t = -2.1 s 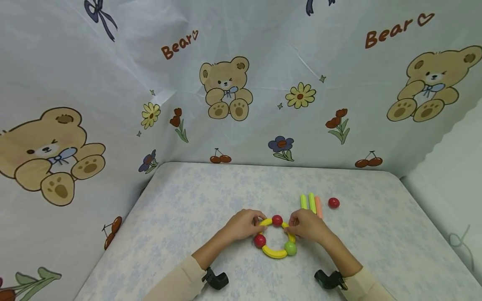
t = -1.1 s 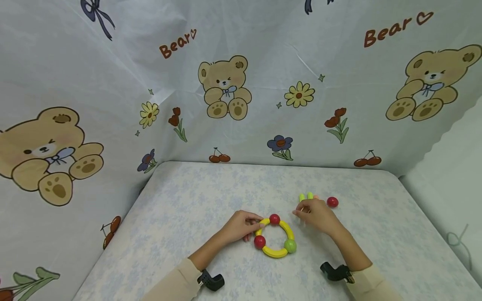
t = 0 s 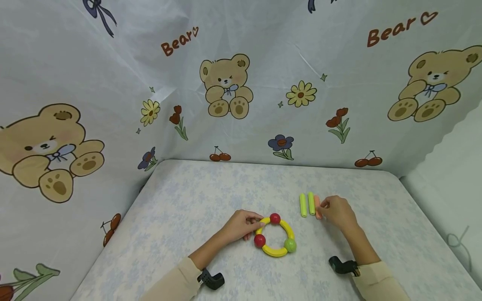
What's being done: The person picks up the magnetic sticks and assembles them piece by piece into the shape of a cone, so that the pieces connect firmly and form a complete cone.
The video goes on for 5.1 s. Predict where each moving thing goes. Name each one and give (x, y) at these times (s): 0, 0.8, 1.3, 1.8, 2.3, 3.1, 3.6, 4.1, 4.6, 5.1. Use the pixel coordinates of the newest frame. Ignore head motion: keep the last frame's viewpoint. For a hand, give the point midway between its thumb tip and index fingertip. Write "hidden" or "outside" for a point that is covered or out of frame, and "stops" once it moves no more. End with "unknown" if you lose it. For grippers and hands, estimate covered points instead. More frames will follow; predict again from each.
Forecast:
pink magnetic stick: (318, 207) (317, 208) (312, 204) (296, 203) (286, 205) (279, 210) (278, 210) (278, 211) (280, 214) (284, 213)
right hand: (323, 211) (324, 214) (318, 208) (301, 206) (289, 209) (282, 214) (281, 215) (281, 221) (282, 223) (287, 223)

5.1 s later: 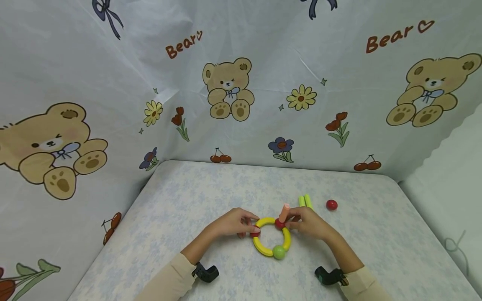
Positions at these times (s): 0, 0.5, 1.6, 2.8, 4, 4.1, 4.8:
pink magnetic stick: (284, 213) (287, 217) (287, 226) (285, 235) stops
left hand: (263, 227) (262, 224) (268, 216) (271, 215) (263, 222) stops
right hand: (286, 224) (289, 228) (292, 235) (293, 234) (313, 204) stops

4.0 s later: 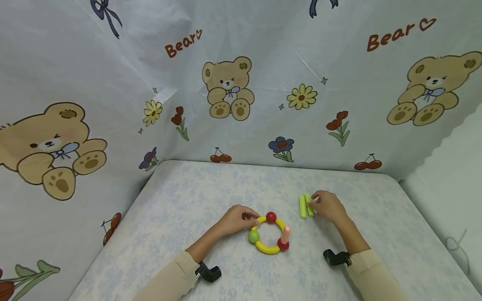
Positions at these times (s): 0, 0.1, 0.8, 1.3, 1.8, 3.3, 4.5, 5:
pink magnetic stick: (285, 235) (285, 235) (285, 235) (285, 235) (285, 235) (285, 235) (285, 235) (275, 235)
lime green magnetic stick: (310, 205) (310, 206) (309, 205) (307, 201) (295, 200) (272, 207) stops
right hand: (314, 203) (314, 203) (314, 205) (311, 201) (299, 199) (277, 208) (276, 218) (281, 217)

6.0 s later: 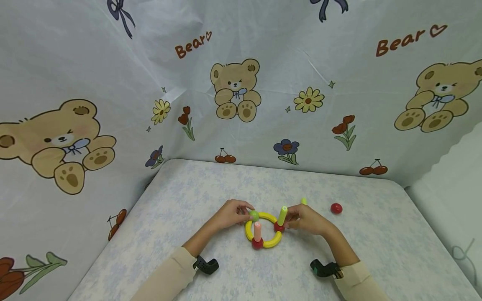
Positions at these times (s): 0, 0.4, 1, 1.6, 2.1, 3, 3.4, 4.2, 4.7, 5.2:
yellow magnetic ring with three balls: (264, 230) (263, 230) (263, 232) (264, 233) (266, 235) (271, 236) stops
lime green magnetic stick: (282, 217) (282, 218) (282, 225) (283, 227) (286, 229) (289, 237) stops
lime green magnetic stick: (304, 201) (304, 201) (304, 201) (304, 201) (304, 201) (304, 201) (304, 204) (304, 209) (304, 210) (305, 215)
right hand: (286, 225) (286, 228) (286, 234) (283, 225) (281, 226) (291, 231) (297, 208) (310, 209) (308, 212) (310, 217)

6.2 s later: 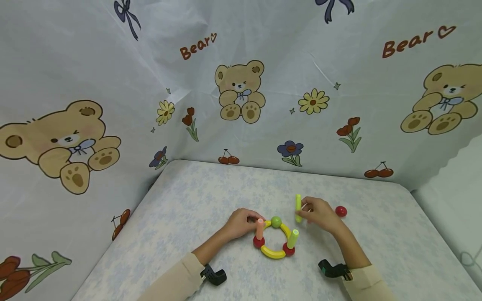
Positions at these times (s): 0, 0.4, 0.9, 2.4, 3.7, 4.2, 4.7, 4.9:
lime green magnetic stick: (298, 208) (290, 206) (283, 210) stops
red magnetic ball: (341, 212) (341, 212) (341, 212) hidden (341, 209) (338, 208) (331, 204) (327, 204)
right hand: (301, 211) (292, 211) (285, 215) (327, 198) (339, 211) (338, 210) (333, 205) (328, 204)

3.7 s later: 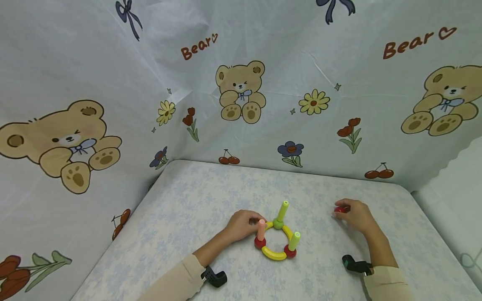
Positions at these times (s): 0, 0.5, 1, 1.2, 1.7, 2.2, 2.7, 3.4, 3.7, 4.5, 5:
red magnetic ball: (341, 210) (338, 209) (331, 205) (327, 204) (317, 203) (309, 200) (299, 196) (288, 199) (288, 199) (288, 200) (285, 201)
right hand: (339, 211) (338, 211) (333, 205) (328, 205) (318, 203) (312, 200) (303, 197) (292, 199) (291, 199) stops

